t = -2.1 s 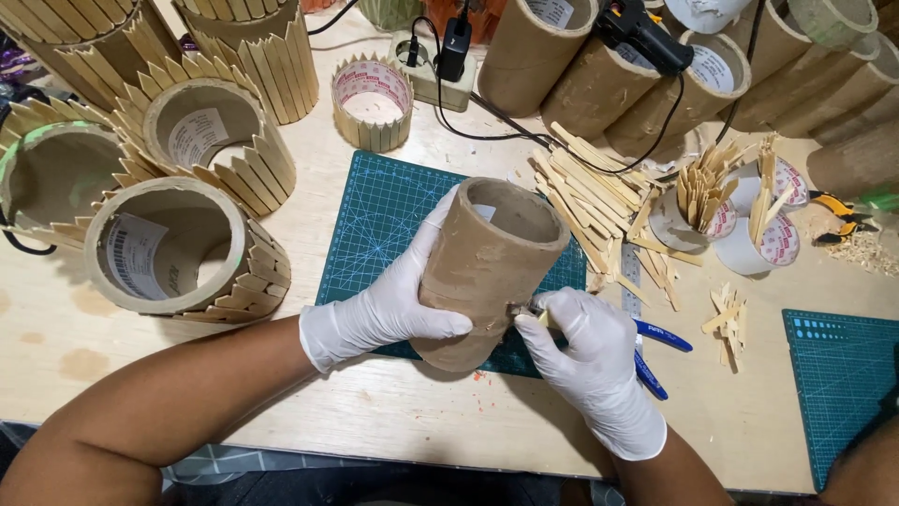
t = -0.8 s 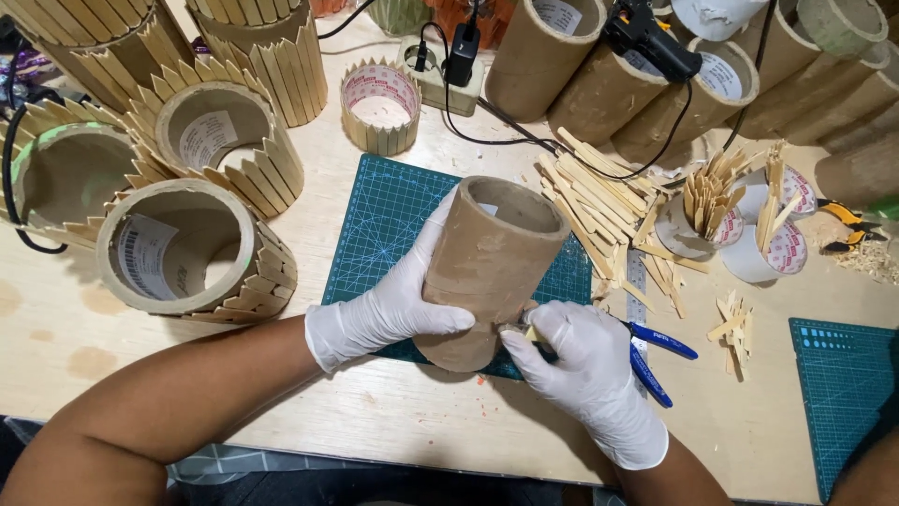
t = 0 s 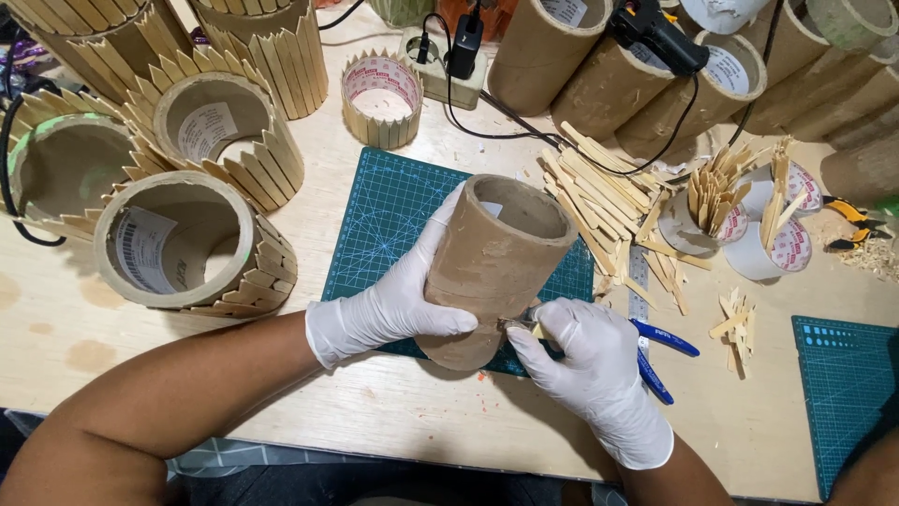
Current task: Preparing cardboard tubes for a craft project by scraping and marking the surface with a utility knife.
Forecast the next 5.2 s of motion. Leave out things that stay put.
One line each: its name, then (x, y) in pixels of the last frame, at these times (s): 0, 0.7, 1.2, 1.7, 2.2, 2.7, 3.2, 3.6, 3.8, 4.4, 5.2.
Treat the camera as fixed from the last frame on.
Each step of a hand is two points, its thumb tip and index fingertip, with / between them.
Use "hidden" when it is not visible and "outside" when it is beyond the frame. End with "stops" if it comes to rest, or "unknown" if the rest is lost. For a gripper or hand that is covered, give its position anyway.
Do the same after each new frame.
plain brown cardboard tube: (492, 273) (491, 276) (489, 270) (481, 265) (477, 255) (480, 256) (479, 255) (483, 260) stops
yellow utility knife: (537, 330) (541, 327) (541, 323) (521, 332) (513, 325) (525, 319) (519, 329) (531, 314) (531, 316) (531, 318) (546, 304)
left hand: (470, 321)/(468, 185) (470, 328)/(476, 184) (463, 325)/(468, 179) (462, 299)/(464, 179) (457, 286)/(454, 173) (460, 288)/(456, 173) (458, 285)/(456, 174) (480, 313)/(459, 172) (481, 317)/(464, 175) (483, 318)/(468, 175) (461, 310)/(465, 178)
right hand: (514, 321)/(546, 334) (518, 318)/(547, 327) (519, 315)/(531, 313) (504, 338)/(527, 336) (492, 332)/(531, 327) (499, 321)/(546, 326) (497, 337)/(541, 332) (511, 324)/(536, 312) (509, 322)/(536, 316) (505, 322)/(533, 318) (524, 302)/(559, 302)

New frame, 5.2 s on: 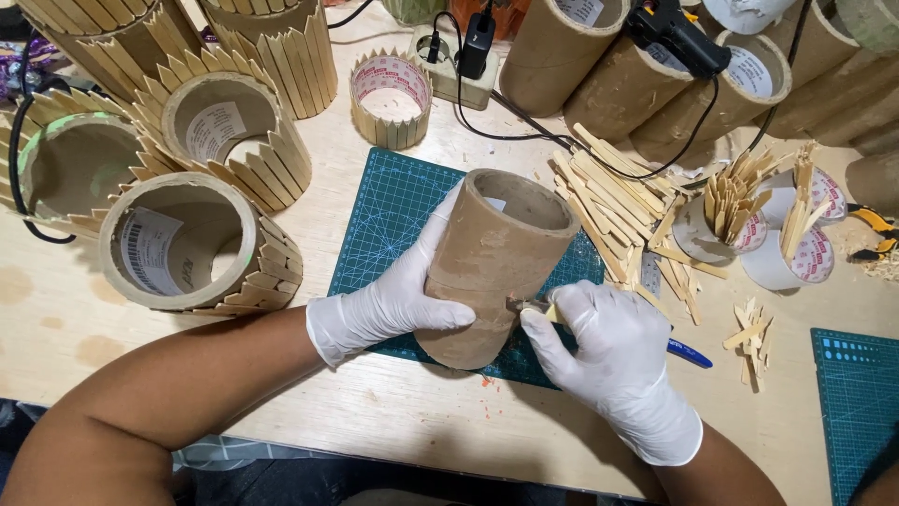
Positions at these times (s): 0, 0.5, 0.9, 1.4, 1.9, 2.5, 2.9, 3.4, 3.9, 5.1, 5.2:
yellow utility knife: (551, 311) (553, 306) (535, 320) (533, 323) (528, 326) (527, 326) (533, 321) (528, 327) (534, 319) (547, 315) (546, 316)
right hand: (529, 308)/(564, 309) (535, 305)/(563, 305) (517, 320)/(557, 325) (514, 325)/(556, 327) (512, 328)/(553, 334) (509, 329)/(548, 332) (515, 324)/(555, 332) (510, 331)/(549, 336) (516, 320)/(558, 329) (529, 312)/(570, 323) (529, 315)/(569, 327)

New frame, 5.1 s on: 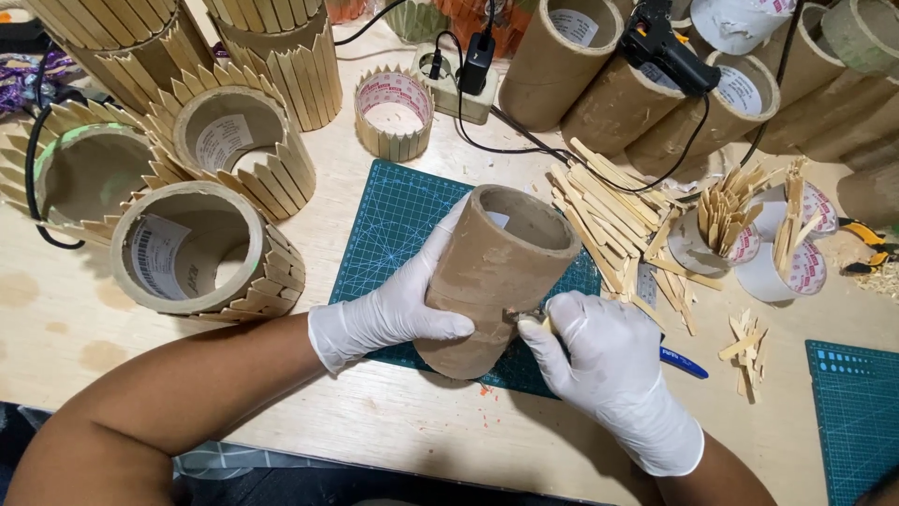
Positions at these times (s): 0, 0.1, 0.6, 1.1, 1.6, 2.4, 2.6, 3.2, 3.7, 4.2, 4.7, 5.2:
plain brown cardboard tube: (493, 281) (492, 281) (494, 282) (494, 284) (485, 272) (492, 274) (490, 273) (482, 271) (482, 266) (482, 268) stops
yellow utility knife: (545, 323) (544, 323) (553, 318) (544, 327) (553, 315) (547, 313) (556, 301) (536, 326) (519, 326) (522, 326) (528, 322) (521, 330)
left hand: (466, 326)/(478, 196) (466, 326)/(479, 195) (466, 328)/(479, 195) (467, 329)/(479, 197) (479, 319)/(471, 190) (472, 321)/(456, 184) (469, 316)/(453, 178) (461, 310)/(459, 179) (459, 302)/(458, 179) (460, 307)/(459, 180) (462, 311)/(462, 179) (463, 315)/(466, 182)
right hand: (527, 320)/(568, 331) (528, 323)/(567, 335) (533, 320)/(571, 329) (526, 323)/(568, 338) (533, 312)/(554, 327) (529, 312)/(553, 313) (543, 305)/(558, 302) (517, 329)/(553, 330) (499, 330)/(536, 331) (499, 329)/(540, 334) (507, 323)/(551, 328) (499, 333)/(543, 338)

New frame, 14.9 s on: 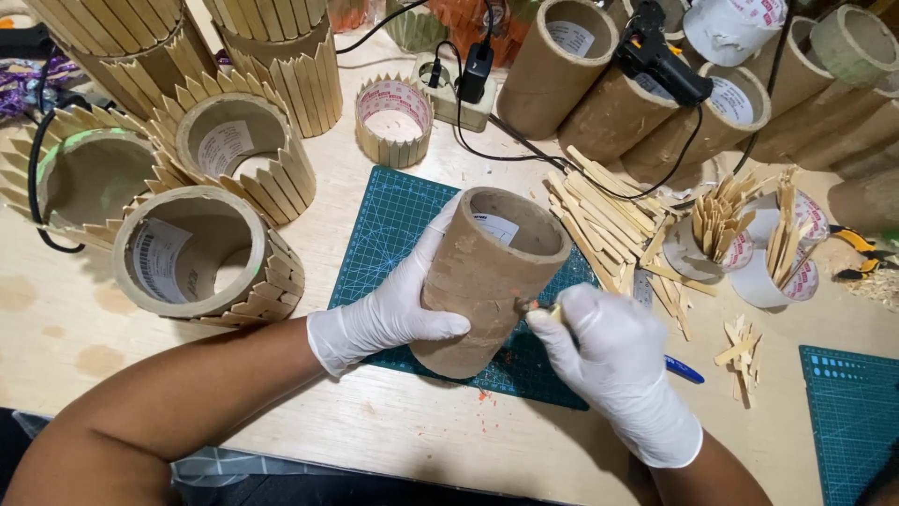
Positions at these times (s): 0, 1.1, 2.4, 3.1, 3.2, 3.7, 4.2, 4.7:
yellow utility knife: (555, 313) (574, 295) (543, 312) (535, 315) (529, 319) (532, 315) (527, 320) (527, 324)
left hand: (462, 322)/(470, 193) (480, 333)/(467, 189) (483, 324)/(465, 184) stops
right hand: (537, 315)/(578, 328) (560, 300)/(569, 292) (533, 316)/(552, 323) (526, 322)/(549, 324) (520, 327)/(545, 328) (522, 324)/(546, 324) (517, 328)/(543, 330) (517, 331)/(543, 329)

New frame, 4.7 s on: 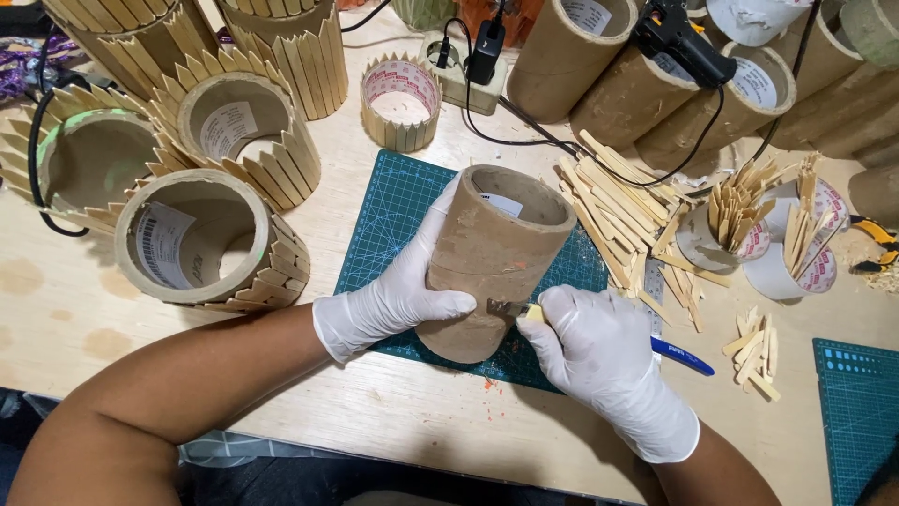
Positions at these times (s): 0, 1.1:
left hand: (482, 312)/(466, 170) (481, 288)/(463, 163)

